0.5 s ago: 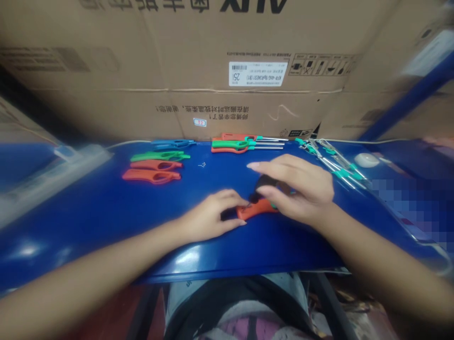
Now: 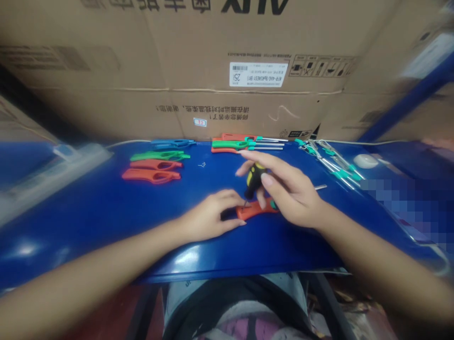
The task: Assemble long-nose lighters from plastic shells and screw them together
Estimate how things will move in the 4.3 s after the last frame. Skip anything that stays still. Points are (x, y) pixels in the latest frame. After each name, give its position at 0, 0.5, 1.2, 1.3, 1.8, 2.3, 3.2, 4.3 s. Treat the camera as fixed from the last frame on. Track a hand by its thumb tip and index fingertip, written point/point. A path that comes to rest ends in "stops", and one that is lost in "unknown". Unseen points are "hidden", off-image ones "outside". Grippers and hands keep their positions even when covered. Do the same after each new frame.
black and yellow stubby screwdriver: (254, 180) (260, 183) (253, 189) (264, 192) (259, 179) (255, 189) (268, 183) (260, 189)
right hand: (265, 182)/(241, 163) (254, 190)/(244, 170) (258, 191)/(238, 171) (251, 200)/(239, 181) (262, 178)/(243, 158) (262, 186)/(237, 173) (254, 185)/(245, 170) (263, 190)/(238, 175)

